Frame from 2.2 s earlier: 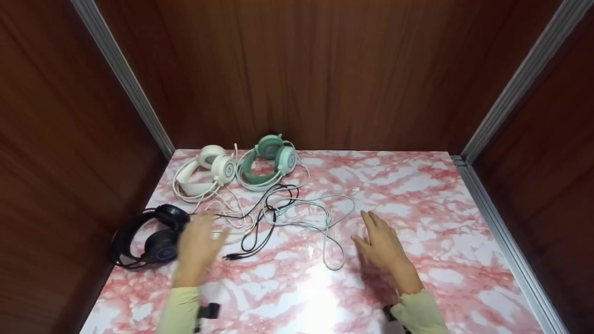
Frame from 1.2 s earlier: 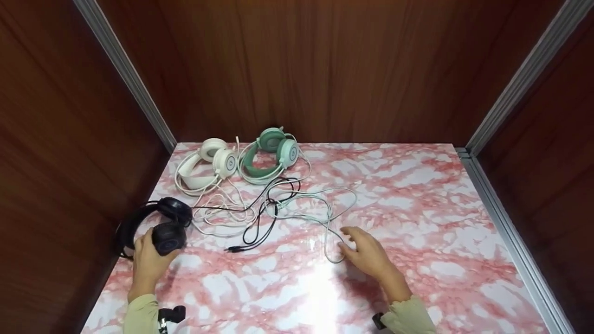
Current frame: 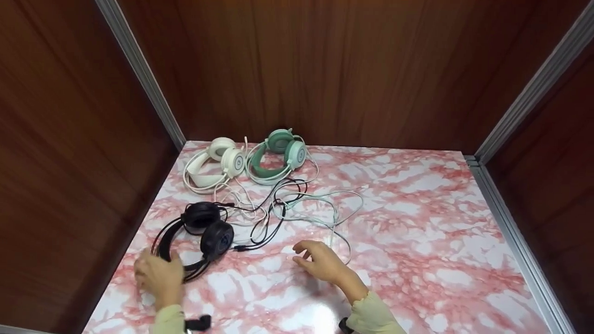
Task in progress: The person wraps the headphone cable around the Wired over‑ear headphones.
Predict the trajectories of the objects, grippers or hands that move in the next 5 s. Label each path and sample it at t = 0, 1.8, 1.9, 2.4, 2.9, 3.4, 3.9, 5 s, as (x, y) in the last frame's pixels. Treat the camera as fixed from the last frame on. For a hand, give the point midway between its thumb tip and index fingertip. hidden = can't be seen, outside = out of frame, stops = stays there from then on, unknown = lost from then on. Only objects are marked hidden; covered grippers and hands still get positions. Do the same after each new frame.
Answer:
black over-ear headphones: (197, 238) (207, 246) (220, 243) (295, 225) (324, 230) (321, 223) (320, 213) (302, 215)
left hand: (169, 245) (174, 272) (184, 266) (255, 233) (280, 230) (275, 222) (275, 217) (263, 225)
right hand: (297, 251) (334, 247) (338, 247) (359, 241) (371, 221) (375, 222) (387, 204) (370, 216)

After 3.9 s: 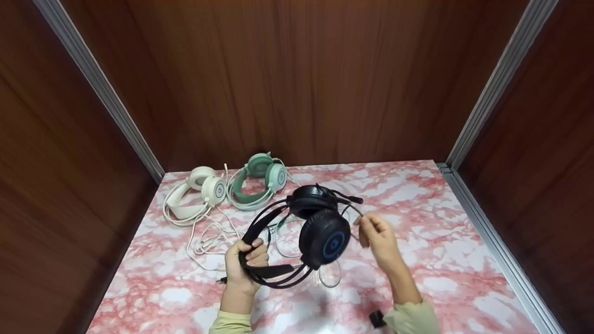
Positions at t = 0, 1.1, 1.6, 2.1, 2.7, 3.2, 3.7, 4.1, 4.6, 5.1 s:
black over-ear headphones: (300, 235) (282, 238) (272, 238) (282, 233) (298, 212) (274, 208) (282, 211) (267, 215) (244, 207) (226, 204)
left hand: (256, 244) (245, 253) (237, 253) (237, 244) (257, 233) (247, 234) (256, 236) (247, 230) (223, 218) (206, 213)
right hand: (364, 219) (350, 233) (409, 220) unknown

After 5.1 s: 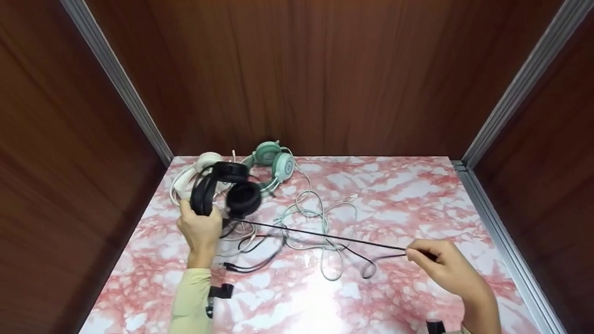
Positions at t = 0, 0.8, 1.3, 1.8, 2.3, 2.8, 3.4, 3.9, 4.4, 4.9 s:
black over-ear headphones: (228, 193) (269, 251) (285, 197) (267, 189) (255, 195) (265, 197) (260, 194) (249, 197) (272, 220) (293, 224)
left hand: (210, 200) (248, 212) (249, 202) (239, 202) (230, 201) (237, 196) (236, 192) (233, 197) (258, 199) (260, 207)
right hand: (409, 251) (404, 154) (340, 212) (354, 246) (375, 249) (375, 249) (384, 250) (396, 248) (403, 199) (358, 191)

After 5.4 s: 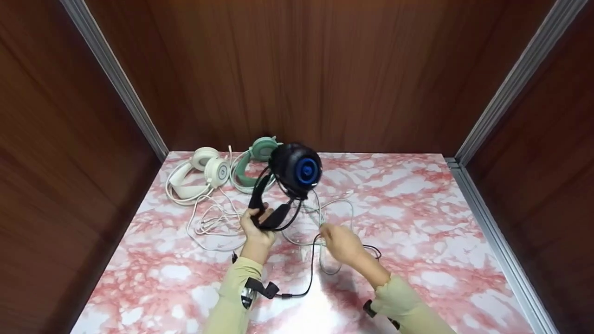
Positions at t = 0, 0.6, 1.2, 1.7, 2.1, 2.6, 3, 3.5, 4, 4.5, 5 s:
black over-ear headphones: (288, 182) (245, 182) (232, 187) (252, 200) (275, 235) (300, 234) (295, 195) (273, 186) (257, 190) (238, 179) (237, 189)
left hand: (265, 206) (222, 201) (205, 193) (234, 178) (256, 190) (270, 204) (271, 203) (252, 208) (229, 208) (210, 196) (209, 180)
right hand: (328, 228) (368, 243) (374, 222) (373, 206) (367, 181) (347, 182) (330, 207) (332, 232) (352, 237) (363, 240) (387, 238)

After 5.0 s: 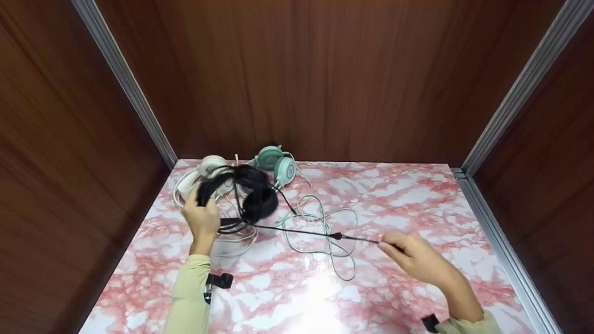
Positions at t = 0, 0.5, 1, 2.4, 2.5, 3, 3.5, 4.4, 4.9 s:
black over-ear headphones: (240, 196) (270, 240) (293, 259) (309, 222) (309, 221) (321, 226) (346, 218) (420, 202) (420, 208)
left hand: (214, 187) (260, 202) (266, 219) (284, 230) (286, 235) (309, 250) (333, 239) (302, 255) (304, 256)
right hand: (388, 246) (382, 198) (374, 190) (333, 242) (333, 240) (351, 229) (380, 220) (450, 206) (450, 213)

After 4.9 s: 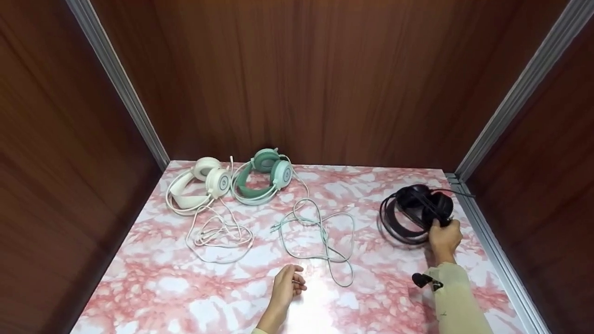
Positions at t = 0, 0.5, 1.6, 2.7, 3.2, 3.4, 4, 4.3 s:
green over-ear headphones: (263, 176) (263, 176) (263, 176) (264, 180) (273, 219) stops
left hand: (303, 263) (298, 259) (273, 263) (268, 202) (271, 230) (255, 227) (256, 219) (264, 228)
right hand: (446, 218) (445, 227) (359, 270) (328, 281) (336, 281) stops

